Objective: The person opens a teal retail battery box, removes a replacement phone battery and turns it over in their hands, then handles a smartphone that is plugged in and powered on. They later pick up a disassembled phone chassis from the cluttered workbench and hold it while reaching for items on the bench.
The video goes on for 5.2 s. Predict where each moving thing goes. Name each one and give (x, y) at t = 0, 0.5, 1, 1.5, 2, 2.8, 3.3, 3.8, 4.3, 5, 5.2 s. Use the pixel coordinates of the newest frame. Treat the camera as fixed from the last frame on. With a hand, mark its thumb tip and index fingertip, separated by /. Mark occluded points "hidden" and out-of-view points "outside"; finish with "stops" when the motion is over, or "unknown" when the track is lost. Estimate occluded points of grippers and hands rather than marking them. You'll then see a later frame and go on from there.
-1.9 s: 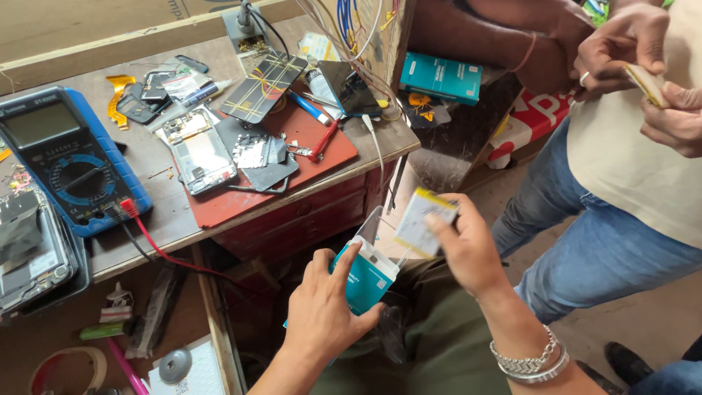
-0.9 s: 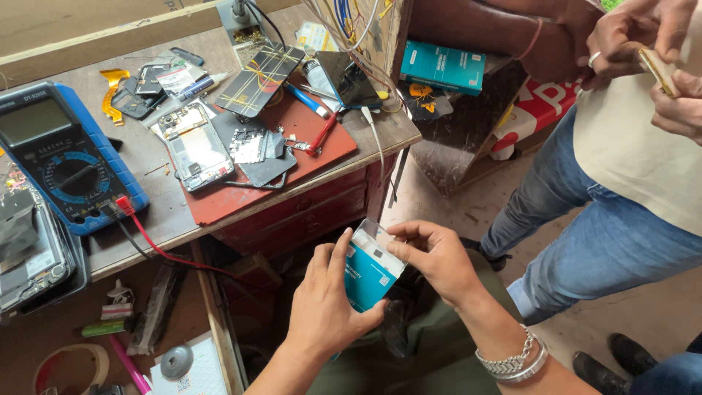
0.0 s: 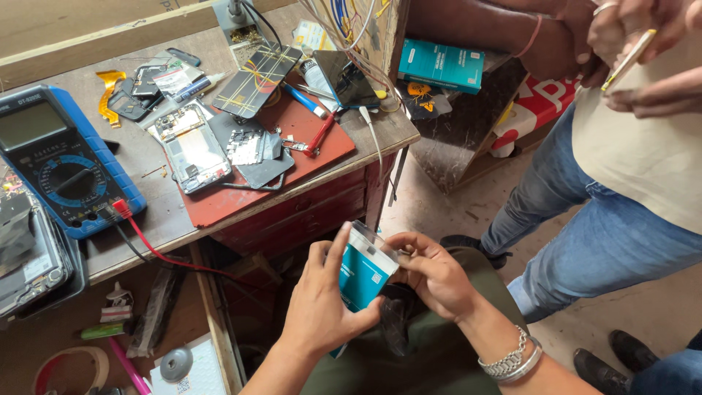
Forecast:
teal battery box: (360, 282) (363, 295) (366, 293) (363, 292) (361, 295) (352, 280) (348, 299) (344, 306) (336, 318) (324, 301) (331, 300)
left hand: (378, 304)/(344, 224) (381, 316)/(365, 232) (385, 318)/(365, 251) (383, 308)/(358, 250) (382, 309)/(359, 257) (374, 294)/(338, 240) (370, 309)/(338, 261) (369, 306)/(335, 257) (355, 304)/(331, 264) (275, 260)/(326, 222) (279, 263)/(331, 226)
right hand: (400, 262)/(388, 244) (397, 269)/(381, 242) (391, 267)/(399, 261) (397, 266)/(395, 249) (384, 270)/(379, 254) (368, 255)/(361, 244) (360, 268)/(354, 264) (359, 264)/(353, 263) (345, 299)/(339, 272) (387, 285)/(362, 282) (367, 312)/(345, 306)

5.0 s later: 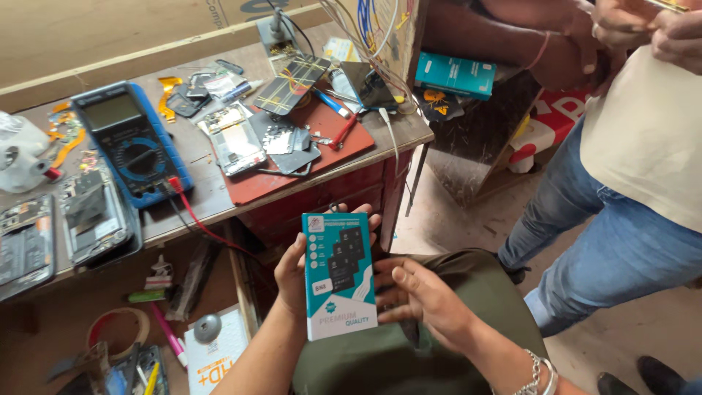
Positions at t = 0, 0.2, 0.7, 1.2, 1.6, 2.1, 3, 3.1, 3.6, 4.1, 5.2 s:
teal battery box: (340, 274) (346, 278) (370, 253) (368, 249) (349, 253) (352, 254) (322, 233) (322, 229) (326, 220) (329, 229) (351, 232)
teal battery box: (455, 75) (455, 75) (455, 75) (455, 75) (455, 75) (501, 84) (553, 112) (555, 116) (688, 83) outside (621, 14)
left hand: (299, 234)/(345, 206) (303, 236)/(350, 209) (317, 227)/(360, 215) (362, 258)/(361, 232) (344, 248)/(343, 232) (345, 251)/(348, 239) (310, 223)/(315, 203) (310, 217)/(316, 198) (319, 208)/(321, 188) (322, 218)/(324, 198) (333, 242)/(339, 219)
right hand: (398, 269)/(375, 269) (379, 292)/(359, 290) (404, 270)/(386, 260) (411, 249)/(401, 235) (490, 83)/(474, 101) (515, 119)/(503, 123) (573, 170)/(598, 144) (577, 179)/(604, 151) outside outside (386, 255)/(378, 226)

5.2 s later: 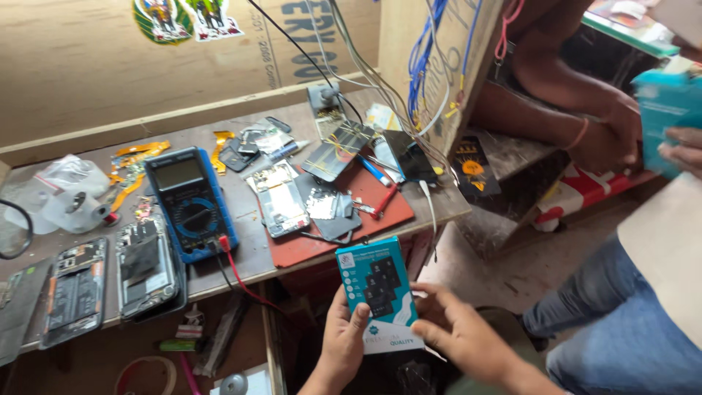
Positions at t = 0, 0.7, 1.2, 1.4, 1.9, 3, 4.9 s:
teal battery box: (381, 296) (383, 293) (386, 312) (376, 322) (391, 309) (309, 304) (66, 286)
left hand: (363, 305)/(368, 279) (345, 298)/(366, 291) (352, 311)/(364, 295) (362, 302)/(367, 298) (361, 311)/(375, 296) (305, 320)/(300, 297) (115, 279)/outside
right hand: (417, 327)/(408, 291) (407, 326)/(404, 291) (389, 344)/(407, 311) (388, 352)/(401, 317) (393, 340)/(407, 305) (396, 329)/(394, 283) (556, 356)/(514, 384)

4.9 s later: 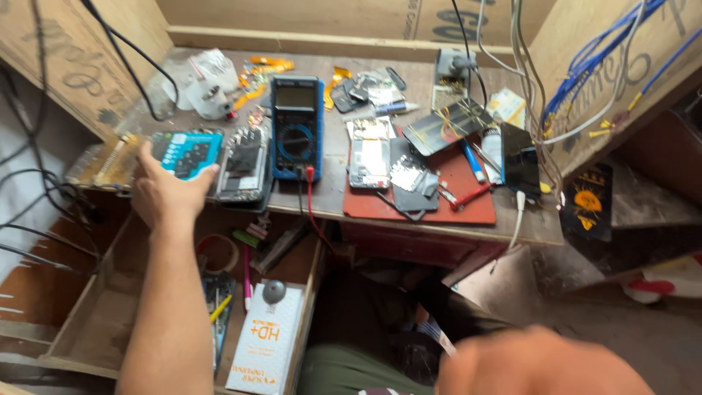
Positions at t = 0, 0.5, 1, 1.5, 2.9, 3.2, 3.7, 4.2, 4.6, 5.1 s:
phone chassis wrapped in rubber bands: (448, 126) (448, 126) (448, 126) (452, 120) (420, 245) (428, 257) (427, 262) (427, 267) (427, 269) (423, 276)
left hand: (217, 166)/(144, 137) (207, 176)/(183, 160) (378, 198)/(373, 177) (446, 150)/(437, 113) (386, 232)/(437, 226) (394, 231)/(449, 235) (397, 233)/(442, 241) (404, 243)/(434, 239) (407, 240)/(438, 248) (408, 248)/(432, 246)

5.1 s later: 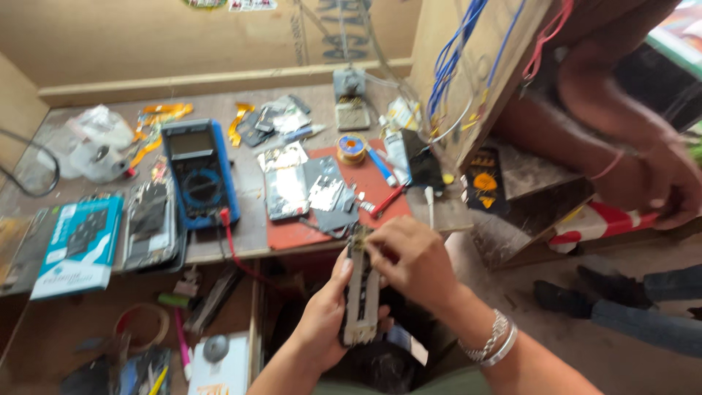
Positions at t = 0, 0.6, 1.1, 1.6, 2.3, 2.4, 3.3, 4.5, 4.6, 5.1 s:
phone chassis wrapped in rubber bands: (362, 287) (366, 285) (364, 283) (374, 267) (379, 317) (375, 314) (366, 303) (324, 280) (320, 282) (312, 281)
left hand: (344, 263)/(368, 255) (352, 263)/(370, 247) (355, 266)/(363, 242) (372, 285)/(378, 253) (369, 304)/(393, 278) (359, 295)/(391, 273) (357, 288)/(383, 269) (299, 269)/(337, 246) (295, 271)/(332, 248) (285, 271)/(320, 246)
right hand: (370, 250)/(376, 242) (373, 249)/(380, 246) (383, 258)/(385, 251) (379, 235)/(377, 242) (399, 243)/(398, 256) (404, 241)/(401, 255) (387, 231)/(383, 235) (390, 140)/(390, 138) (389, 141)/(388, 138) (379, 141)/(385, 138)

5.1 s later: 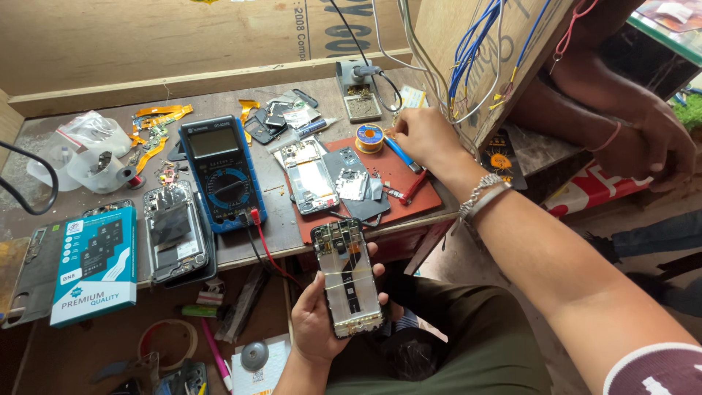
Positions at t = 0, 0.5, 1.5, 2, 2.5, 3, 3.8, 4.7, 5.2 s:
phone chassis wrapped in rubber bands: (347, 278) (336, 275) (311, 269) stops
red screwdriver: (415, 187) (415, 187) (415, 187) (415, 187) (421, 180) (434, 183) (440, 176) stops
left hand: (318, 271)/(350, 241) (297, 271)/(339, 237) (266, 267)/(312, 234) stops
right hand: (391, 131)/(396, 128) (416, 244)/(414, 239) (401, 328)/(399, 324) (417, 238)/(416, 231) (402, 204)/(406, 200) (440, 201)/(439, 197) (443, 199)/(441, 193) (388, 187)/(386, 184) (433, 182)/(440, 175)

